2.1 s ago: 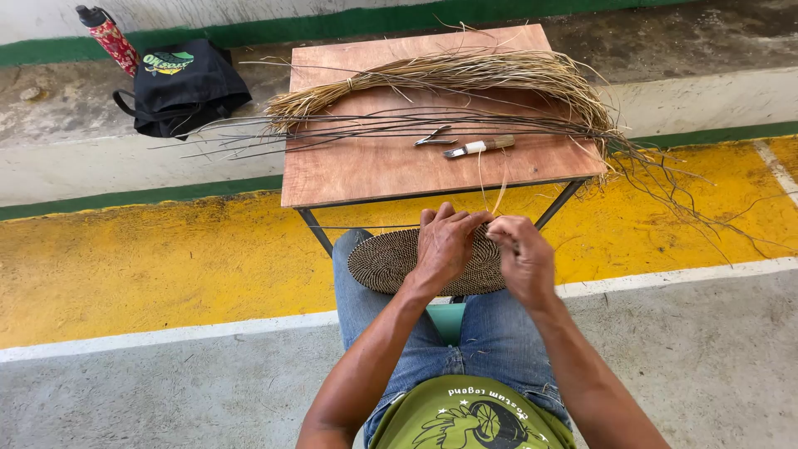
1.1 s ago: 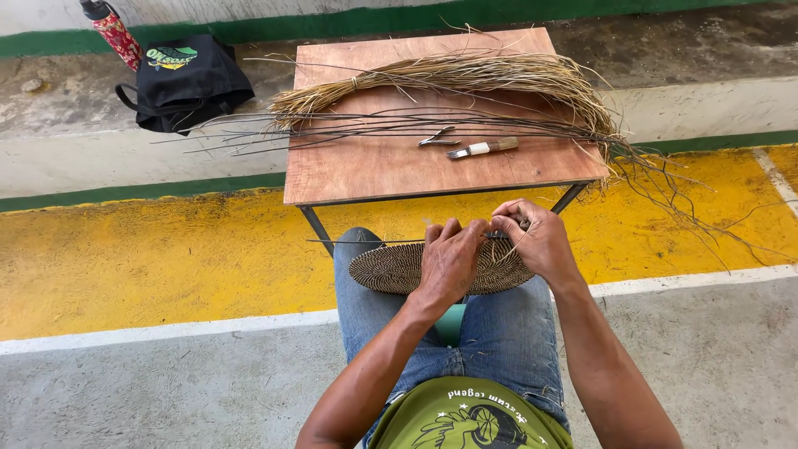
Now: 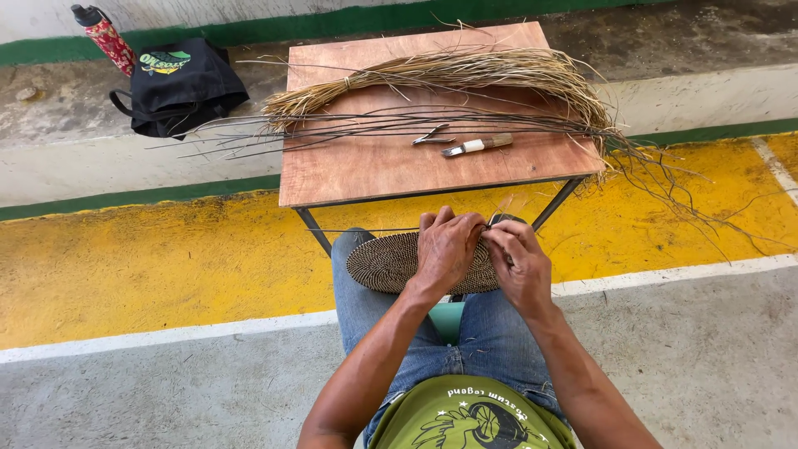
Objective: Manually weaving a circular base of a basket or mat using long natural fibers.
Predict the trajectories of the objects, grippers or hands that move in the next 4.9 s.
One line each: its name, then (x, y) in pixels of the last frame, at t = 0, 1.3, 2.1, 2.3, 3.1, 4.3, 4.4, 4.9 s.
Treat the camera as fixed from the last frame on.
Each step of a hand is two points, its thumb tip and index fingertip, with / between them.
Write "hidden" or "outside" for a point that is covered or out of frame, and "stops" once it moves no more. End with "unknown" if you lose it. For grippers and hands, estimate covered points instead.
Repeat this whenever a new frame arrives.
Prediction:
thin light weaving fiber strand: (503, 210) (486, 169) (497, 224) (518, 242) (501, 261) (493, 244) (498, 227) (533, 225)
small awl with blue handle tip: hidden hidden hidden (611, 261) (497, 230) (514, 233) (528, 231) (551, 265)
left hand: (483, 230)/(482, 226) (467, 243)/(495, 222) (469, 225)/(485, 210) (472, 230)/(489, 215) (475, 241)/(480, 220) (482, 239)/(479, 232) (483, 236)/(481, 230) (484, 229)/(477, 228)
right hand: (487, 241)/(486, 230) (480, 182)/(477, 183) (544, 231)/(536, 224) (607, 221)/(630, 212) (489, 220)/(488, 213) (486, 230)/(483, 219) (499, 226)/(508, 202) (514, 250)/(516, 242)

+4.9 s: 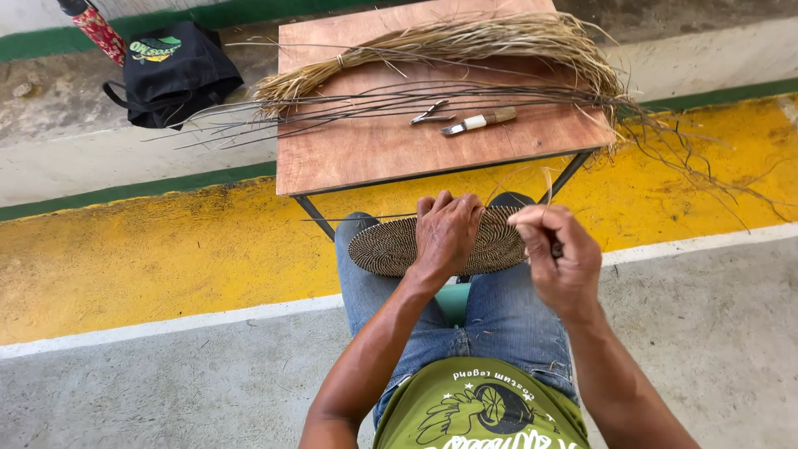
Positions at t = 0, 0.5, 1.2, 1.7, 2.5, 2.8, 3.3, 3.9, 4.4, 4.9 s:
thin light weaving fiber strand: (536, 206) (505, 176) (494, 188) (489, 204) (500, 240) (502, 239) (500, 237) (490, 224) (497, 219) (489, 210)
small awl with blue handle tip: (555, 248) hidden hidden hidden (490, 218) (489, 216) (488, 218) hidden hidden hidden
left hand: (485, 211)/(478, 211) (483, 218)/(477, 216) (464, 219)/(488, 199) (467, 217)/(486, 197) (471, 231)/(480, 207) (474, 229)/(477, 209) (475, 226)/(478, 216) (472, 228)/(477, 214) (474, 221)/(475, 214) (476, 221)/(475, 216)
right hand: (516, 233)/(518, 225) (493, 207)/(490, 201) (501, 188)/(500, 175) (525, 217)/(518, 217) (485, 206)/(484, 199) (488, 203)/(485, 192) (487, 207)/(485, 199) (483, 211)/(482, 208) (513, 199)/(521, 176) (490, 199)/(497, 196)

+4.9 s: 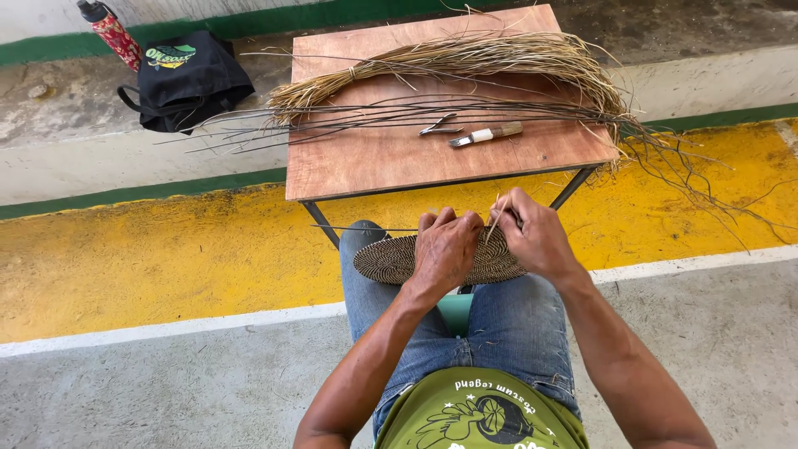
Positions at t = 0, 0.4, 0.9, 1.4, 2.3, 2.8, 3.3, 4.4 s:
oval woven basket base: (446, 257) (446, 253) (445, 255) (444, 256) (442, 264) (443, 275) (444, 266) (440, 254)
thin light weaving fiber strand: (494, 222) (495, 193) (495, 199) (508, 215) (519, 293) (528, 332) (508, 304) (506, 180)
left hand: (481, 232)/(480, 228) (474, 227)/(491, 212) (476, 226)/(487, 210) (477, 230)/(487, 213) (474, 260)/(478, 236) (453, 292)/(457, 273) (466, 268)/(463, 259) (464, 236)/(487, 216)
right hand: (495, 212)/(501, 209) (498, 201)/(500, 194) (485, 231)/(487, 223) (495, 229)/(494, 224) (513, 255)/(511, 245) (519, 273)/(514, 264) (516, 261)/(514, 252) (488, 209)/(486, 205)

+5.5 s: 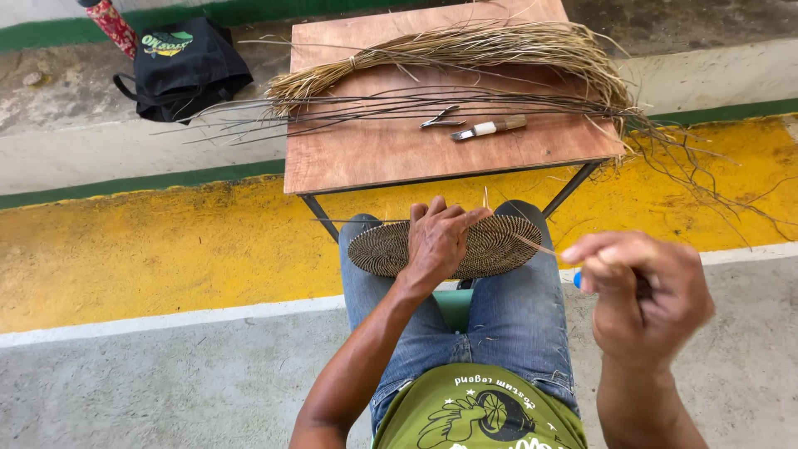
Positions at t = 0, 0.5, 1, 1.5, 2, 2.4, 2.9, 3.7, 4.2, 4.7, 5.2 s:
thin light weaving fiber strand: (534, 244) (517, 252) (512, 254) (504, 251) (502, 247) (499, 218) (491, 210) (497, 192) (515, 202) (492, 213) (492, 180)
small awl with blue handle tip: (592, 281) (493, 222) (493, 223) (493, 222) hidden hidden hidden hidden hidden hidden hidden
left hand: (468, 227)/(487, 211) (466, 243)/(492, 222) (478, 234)/(477, 224) (476, 234)/(476, 224) (476, 234)/(476, 226) (480, 227)/(477, 222) (483, 227)/(478, 227) (476, 219)/(485, 208) (477, 224)/(487, 208) (478, 214)/(470, 205) (475, 219)/(475, 215)
right hand: (592, 247)/(597, 249) (489, 209)/(486, 201) (495, 210)/(493, 201) (491, 211)/(492, 200) (490, 214)/(487, 198) (503, 213)/(514, 181) (492, 209)/(498, 206) (485, 226)/(490, 216) (486, 226)/(484, 220) (497, 225)/(497, 207) (486, 197)/(484, 194)

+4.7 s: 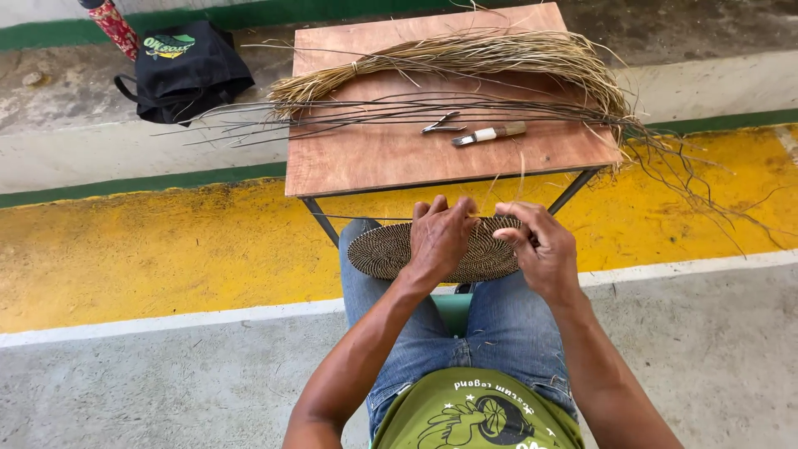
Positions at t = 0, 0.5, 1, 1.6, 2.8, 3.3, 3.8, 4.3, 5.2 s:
thin light weaving fiber strand: (494, 220) (494, 186) (491, 202) (516, 243) (504, 248) (504, 248) (500, 247) (501, 248) (506, 258)
left hand: (480, 219)/(472, 211) (476, 225)/(477, 220) (464, 229)/(484, 212) (470, 223)/(483, 212) (467, 239)/(474, 228) (464, 239)/(477, 225) (467, 235)/(472, 227) (466, 240)/(474, 229) (471, 246)/(473, 238)
right hand: (498, 231)/(499, 213) (488, 203)/(485, 201) (496, 221)/(498, 208) (570, 259)/(569, 253) (483, 214)/(486, 207) (486, 218)/(486, 209) (481, 221)/(482, 208) (485, 220)/(486, 205) (485, 227)/(484, 214)

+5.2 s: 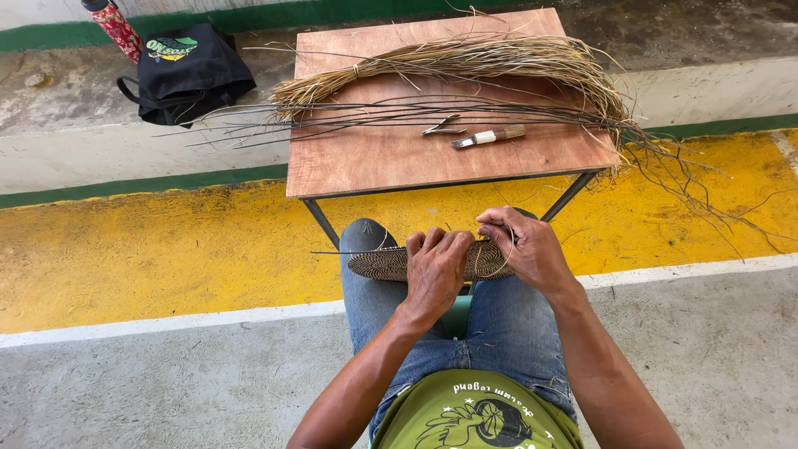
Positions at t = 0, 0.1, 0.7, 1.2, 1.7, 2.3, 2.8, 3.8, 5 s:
thin light weaving fiber strand: (505, 261) (505, 260) (503, 260) (501, 259) (492, 244) (494, 238) (483, 212) (510, 202) (486, 203)
left hand: (470, 249)/(472, 241) (469, 249)/(472, 241) (467, 251)/(471, 243) (469, 249)/(471, 245) (469, 242)/(474, 232) (474, 236)/(471, 232) (467, 232)/(485, 219) (468, 235)/(477, 224) (467, 233)/(480, 213)
right hand: (484, 230)/(483, 217) (485, 231)/(483, 218) (483, 232)/(480, 218) (480, 235)/(478, 219) (479, 228)/(475, 201) (488, 220)/(492, 214) (484, 206)/(482, 205) (491, 226)/(485, 216) (475, 232)/(478, 223)

